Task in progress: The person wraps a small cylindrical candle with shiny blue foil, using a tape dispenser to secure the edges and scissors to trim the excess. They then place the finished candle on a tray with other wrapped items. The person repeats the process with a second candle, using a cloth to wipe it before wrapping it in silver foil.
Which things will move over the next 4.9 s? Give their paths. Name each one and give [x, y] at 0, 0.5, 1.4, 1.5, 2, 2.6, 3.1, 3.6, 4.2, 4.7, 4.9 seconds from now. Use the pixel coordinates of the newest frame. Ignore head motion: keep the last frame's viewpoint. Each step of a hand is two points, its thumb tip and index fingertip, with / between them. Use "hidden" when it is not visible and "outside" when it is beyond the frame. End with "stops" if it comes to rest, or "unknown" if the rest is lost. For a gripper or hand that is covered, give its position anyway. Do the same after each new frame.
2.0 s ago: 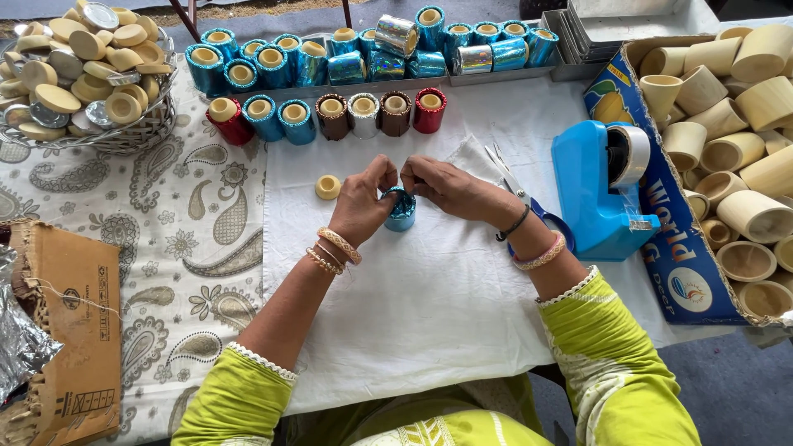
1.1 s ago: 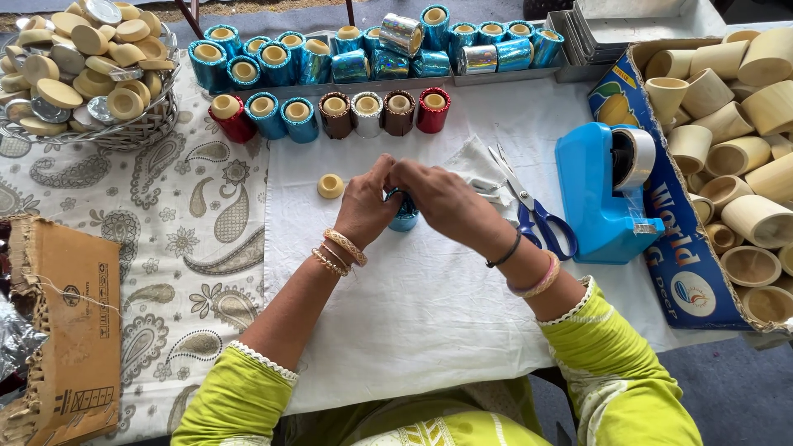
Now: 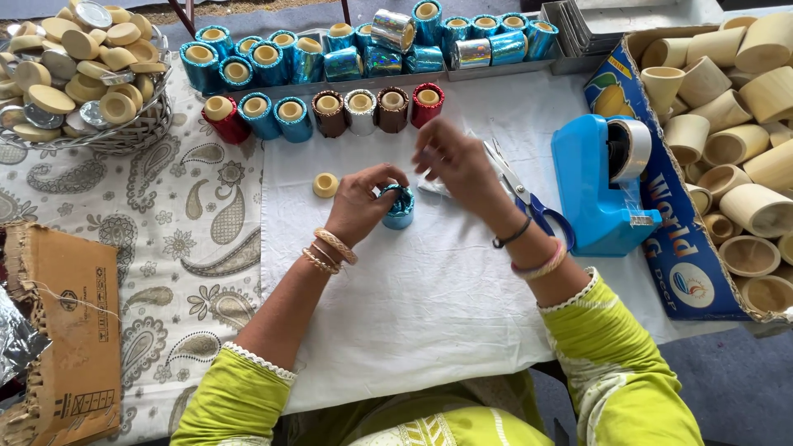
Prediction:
left hand: [396, 192]/[404, 182] [382, 189]/[391, 183] [403, 235]/[401, 200] [403, 237]/[399, 210] [373, 203]/[377, 180] [386, 189]/[380, 183] [383, 211]/[381, 199] [385, 214]/[391, 190] [388, 216]/[383, 202] stops
right hand: [419, 155]/[418, 152] [409, 180]/[413, 169] [417, 161]/[414, 160] [415, 169]/[414, 168] [413, 186]/[410, 171] [402, 217]/[391, 200] [401, 216]/[398, 201] [404, 205]/[393, 189] [406, 194]/[392, 190] [401, 208]/[392, 197] [405, 198]/[391, 197]

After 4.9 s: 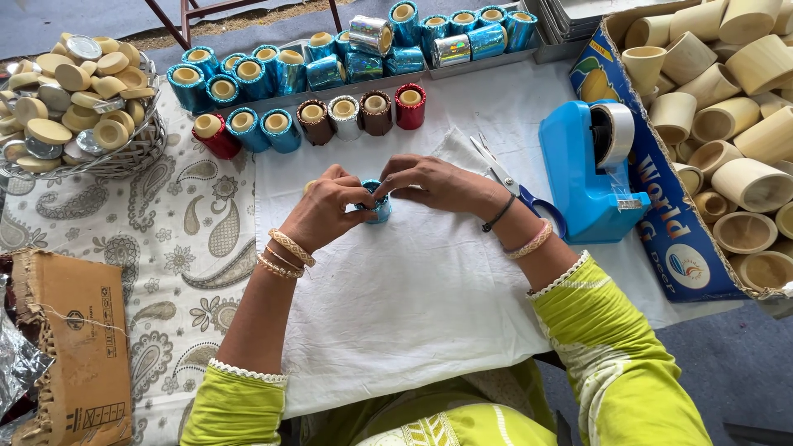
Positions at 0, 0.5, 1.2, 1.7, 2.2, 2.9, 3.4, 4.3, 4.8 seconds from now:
left hand: [375, 222]/[372, 208] [374, 221]/[368, 209] [384, 203]/[378, 204] [385, 200]/[381, 204] [385, 201]/[382, 203] [384, 200]/[381, 203] [383, 202]/[381, 201] [382, 220]/[377, 203] [379, 219]/[370, 190]
right hand: [390, 200]/[376, 200] [389, 205]/[396, 194] [391, 212]/[400, 205] [395, 210]/[404, 204] [406, 189]/[406, 194] [392, 206]/[395, 212] [396, 205]/[396, 207] [391, 215]/[386, 198] [390, 206]/[380, 198]

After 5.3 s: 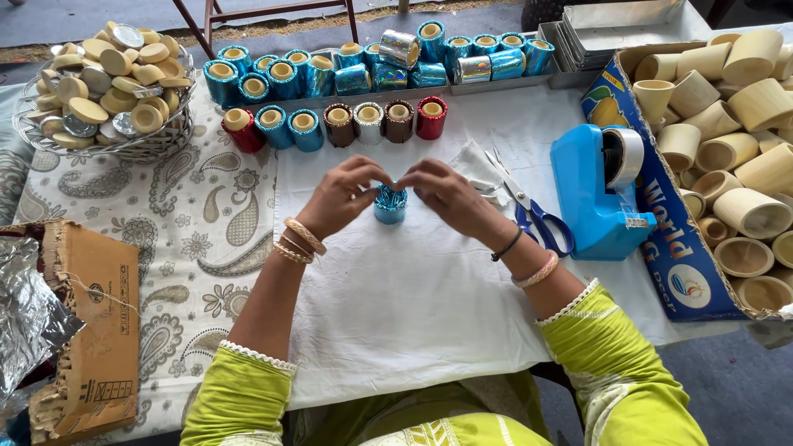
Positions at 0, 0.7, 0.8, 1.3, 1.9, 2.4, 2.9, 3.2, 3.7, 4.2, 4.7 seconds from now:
small round wooden cap: [335, 185] [337, 184] [347, 172] [393, 193] [402, 195] [402, 196] [395, 196] [393, 196] [394, 196] [393, 197] [385, 192]
left hand: [376, 191]/[386, 182] [341, 196]/[338, 175] [348, 187]/[345, 160] [395, 206]/[387, 185] [393, 201]/[391, 192] [394, 202]/[395, 189] [382, 196]/[380, 195] [370, 197]/[388, 199] [390, 216]/[391, 184] [393, 236]/[397, 184] [396, 223]/[385, 185]
right hand: [417, 195]/[399, 188] [418, 202]/[402, 184] [420, 197]/[405, 179] [417, 192]/[402, 178] [407, 186]/[402, 182] [404, 189]/[404, 189] [404, 191]/[394, 184] [404, 192]/[393, 184] [408, 191]/[393, 182] [426, 180]/[404, 174] [438, 178]/[423, 171]

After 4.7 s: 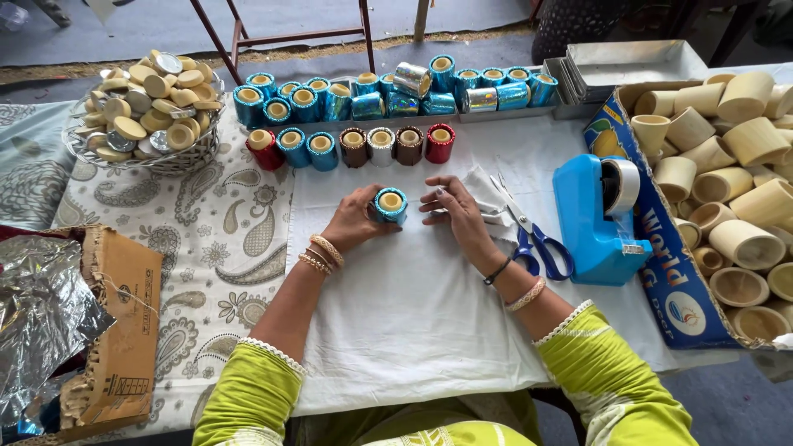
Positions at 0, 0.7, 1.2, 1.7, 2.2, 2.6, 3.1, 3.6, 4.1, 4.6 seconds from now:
blue foil-wrapped cylinder: [390, 207] [457, 157] [472, 132] [462, 129] stops
small round wooden cap: [390, 201] [460, 150] [472, 125] [463, 120] stops
white wiping cloth: [492, 202] [492, 202] [492, 202] [492, 202] [433, 184] [469, 174] [525, 144] [583, 115] [611, 130] [398, 171]
hollow wooden cylinder: [674, 178] [674, 178] [674, 178] [674, 178] [674, 178] [674, 178] [674, 178] [663, 143] [517, 129] [424, 206]
left hand: [400, 232]/[391, 196] [452, 178]/[437, 149] [420, 217]/[419, 194] [425, 224]/[423, 200] [412, 251]/[416, 219] [313, 195]/[307, 194] [447, 131]/[443, 132] [652, 163]/[683, 140] [514, 131]/[506, 114] [434, 180]/[434, 176]
right hand: [441, 190]/[428, 184] [445, 172]/[460, 151] [461, 146]/[477, 124] [465, 155]/[491, 120] [469, 202]/[476, 190] [507, 182]/[523, 166] [494, 160]/[488, 153] [487, 190]/[492, 165] [504, 155]/[505, 148] [447, 209]/[443, 200]

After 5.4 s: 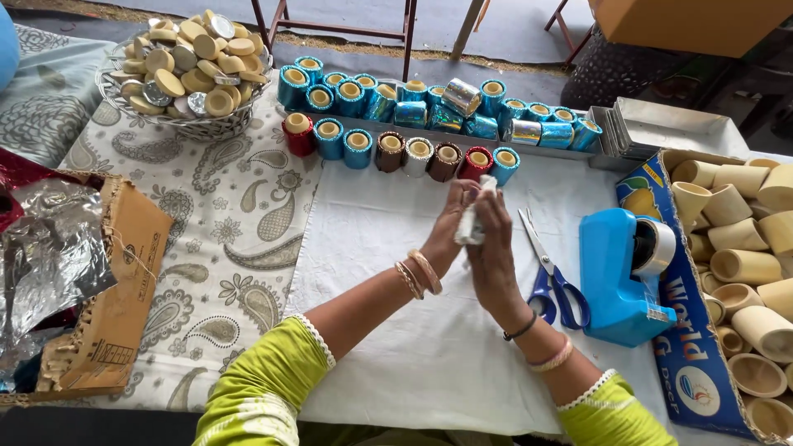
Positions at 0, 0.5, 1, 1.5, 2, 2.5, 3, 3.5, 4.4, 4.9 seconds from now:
white wiping cloth: [473, 217] [504, 237] [503, 231] [494, 230] [491, 227] [467, 229] [463, 231] [475, 241] [486, 224] [476, 239]
hollow wooden cylinder: [492, 238] [516, 239] [487, 232] [477, 212] [443, 220] stops
small round wooden cap: hidden hidden hidden hidden hidden hidden hidden hidden [421, 192] [450, 218]
left hand: [467, 190]/[482, 193] [501, 250]/[516, 242] [486, 252]/[502, 196] [482, 238]/[486, 196] [498, 212]/[502, 188] [709, 303]/[723, 284] [710, 287]/[710, 272] [276, 68]/[286, 47] [411, 186]/[423, 175] [474, 244]/[464, 210]
right hand: [462, 241]/[473, 203] [518, 226]/[501, 217] [497, 227]/[501, 209] [497, 239]/[487, 225] [500, 225]/[498, 216] [473, 229]/[479, 218] [469, 233]/[476, 220] [482, 235]/[483, 223] [499, 227]/[490, 215] [475, 253]/[478, 228]

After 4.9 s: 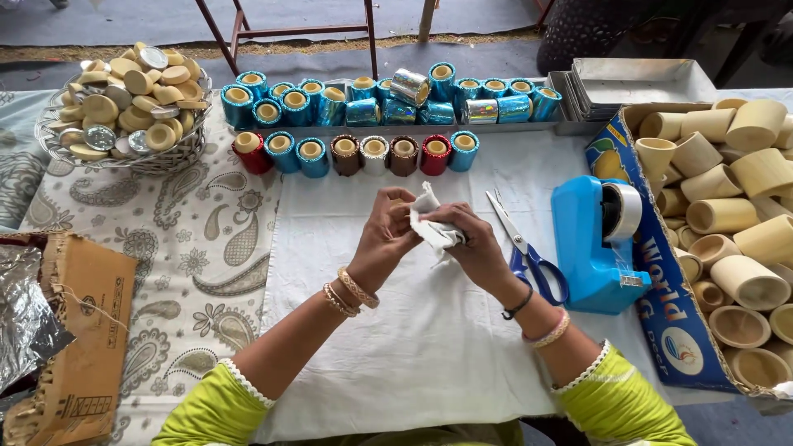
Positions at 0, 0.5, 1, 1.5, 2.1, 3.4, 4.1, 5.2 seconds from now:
white wiping cloth: [432, 225] [470, 208] [459, 217] [462, 228] [458, 215] [531, 181] stops
small round wooden cap: [400, 209] [437, 234] [454, 248] [444, 234] [377, 193] [331, 210] [331, 210] hidden
silver foil sheet: [26, 316] [26, 316] [26, 316] [26, 316] [26, 316] outside [206, 218] [400, 229]
left hand: [429, 232]/[414, 199] [443, 254]/[437, 210] [461, 266]/[463, 229] [451, 250]/[447, 216] [392, 203]/[373, 162] outside [176, 194]/[162, 167] [338, 185]/[333, 165]
right hand: [434, 239]/[430, 214] [482, 202]/[471, 197] [474, 210]/[458, 236] [464, 214]/[445, 225] [485, 206]/[480, 188] [509, 186]/[518, 166] [360, 209]/[327, 174] [457, 188]/[451, 163]

